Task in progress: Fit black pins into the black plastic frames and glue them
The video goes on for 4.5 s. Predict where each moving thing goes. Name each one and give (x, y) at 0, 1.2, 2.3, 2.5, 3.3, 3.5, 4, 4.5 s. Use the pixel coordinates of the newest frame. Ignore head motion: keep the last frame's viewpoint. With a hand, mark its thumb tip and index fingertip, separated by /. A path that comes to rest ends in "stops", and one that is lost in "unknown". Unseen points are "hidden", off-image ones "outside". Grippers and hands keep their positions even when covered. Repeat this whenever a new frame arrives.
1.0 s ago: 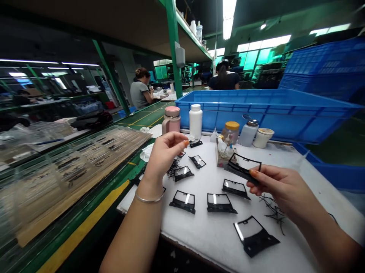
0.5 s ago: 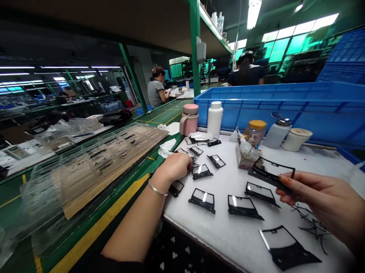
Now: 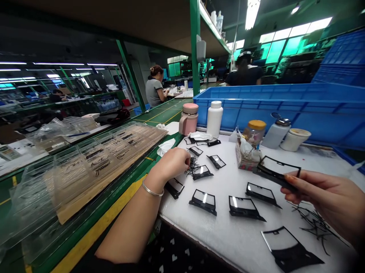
black plastic frame with clear window: hidden (277, 143) (249, 152) (245, 155) (243, 158) stops
left hand: (184, 166)/(188, 169) (241, 162)/(246, 158) (235, 157)/(234, 156) (237, 159)/(236, 159) (235, 157)/(232, 161) (235, 156)/(233, 159) stops

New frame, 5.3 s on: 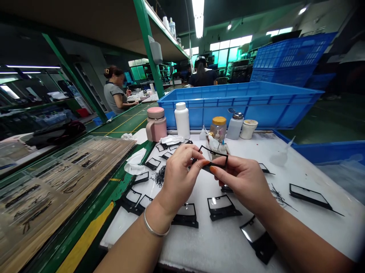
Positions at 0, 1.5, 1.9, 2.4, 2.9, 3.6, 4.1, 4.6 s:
black plastic frame with clear window: (213, 159) (215, 161) (215, 161) (214, 161) (212, 160) (211, 182) stops
left hand: (206, 160)/(206, 162) (209, 160)/(205, 158) (209, 160)/(204, 158) (208, 160)/(204, 158) (206, 159)/(202, 157) (192, 166)/(196, 162) (194, 168)/(193, 154) (199, 156)/(196, 148)
right hand: (209, 168)/(209, 168) (215, 167)/(215, 169) (215, 167)/(216, 169) (214, 167)/(214, 169) (213, 166)/(215, 168) (254, 142)/(253, 143) (266, 139)/(264, 139) (219, 166)/(215, 161)

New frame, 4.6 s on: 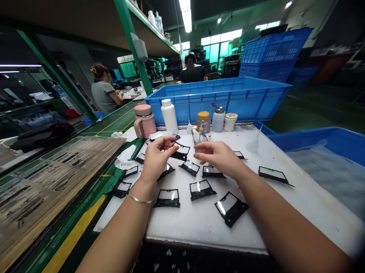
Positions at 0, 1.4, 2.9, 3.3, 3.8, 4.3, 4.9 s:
black plastic frame with clear window: (180, 152) (237, 117) (198, 143) (199, 143) (198, 143) (198, 143) (194, 143)
left hand: (179, 147)/(177, 140) (242, 183)/(244, 186) (196, 149)/(201, 143) (197, 150)/(203, 144) (196, 148)/(198, 141) (195, 149)/(198, 140) (190, 143)/(185, 131)
right hand: (196, 154)/(194, 151) (245, 119)/(241, 121) (201, 146)/(197, 148) (200, 146)/(197, 148) (200, 145)/(196, 150) (199, 146)/(195, 147) (198, 150)/(196, 146)

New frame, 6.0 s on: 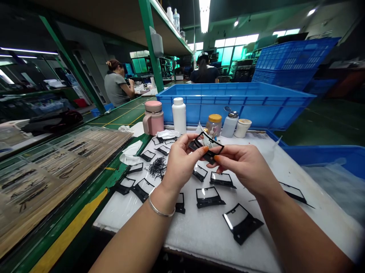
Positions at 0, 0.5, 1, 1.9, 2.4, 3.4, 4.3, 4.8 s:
black plastic frame with clear window: (206, 148) (207, 148) (209, 149) (206, 151) (207, 151) (207, 151) (205, 151) (203, 156)
left hand: (210, 147)/(203, 138) (211, 147)/(204, 139) (213, 148)/(205, 139) (160, 165)/(165, 164) (159, 160)/(163, 162) (194, 145)/(194, 145) (190, 155)/(196, 145) (195, 158)/(200, 148)
right hand: (214, 157)/(206, 150) (212, 156)/(207, 154) (215, 154)/(213, 154) (209, 155)/(208, 154) (209, 155)/(208, 153) (210, 154)/(208, 153) (208, 156)/(208, 156) (206, 155)/(204, 157)

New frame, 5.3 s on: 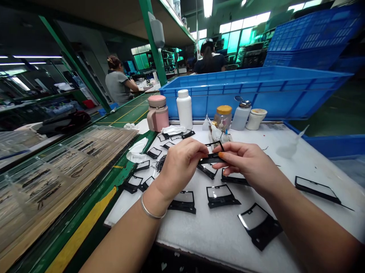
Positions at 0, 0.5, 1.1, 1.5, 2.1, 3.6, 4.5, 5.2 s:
left hand: (201, 151)/(208, 155) (203, 155)/(212, 143) (202, 156)/(207, 135) (199, 155)/(203, 127) (200, 158)/(199, 124) (208, 153)/(200, 131) (209, 153)/(207, 154) (209, 152)/(207, 153)

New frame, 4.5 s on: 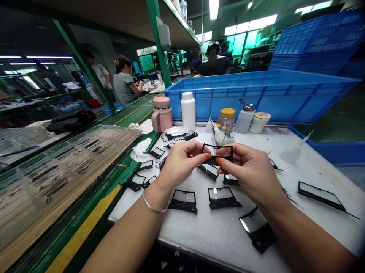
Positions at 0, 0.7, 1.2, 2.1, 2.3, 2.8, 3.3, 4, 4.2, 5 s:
black plastic frame with clear window: (217, 155) (216, 154) (217, 155) (216, 152) (218, 154) (218, 154) (214, 151) (216, 151) (216, 151) (287, 138)
left hand: (212, 155)/(210, 156) (212, 154)/(210, 155) (214, 155)/(212, 156) (209, 152)/(208, 150) (210, 153)/(209, 151) (211, 153)/(210, 152) (206, 149)/(205, 149) (206, 148)/(207, 148) (206, 149)/(208, 148) (204, 145)/(200, 137)
right hand: (215, 158)/(216, 153) (215, 157)/(213, 155) (215, 160)/(214, 157) (215, 157)/(212, 155) (215, 158)/(214, 158) (216, 158)/(216, 159) (222, 148)/(219, 155) (224, 149)/(221, 153) (224, 149)/(221, 154) (298, 137)/(301, 144)

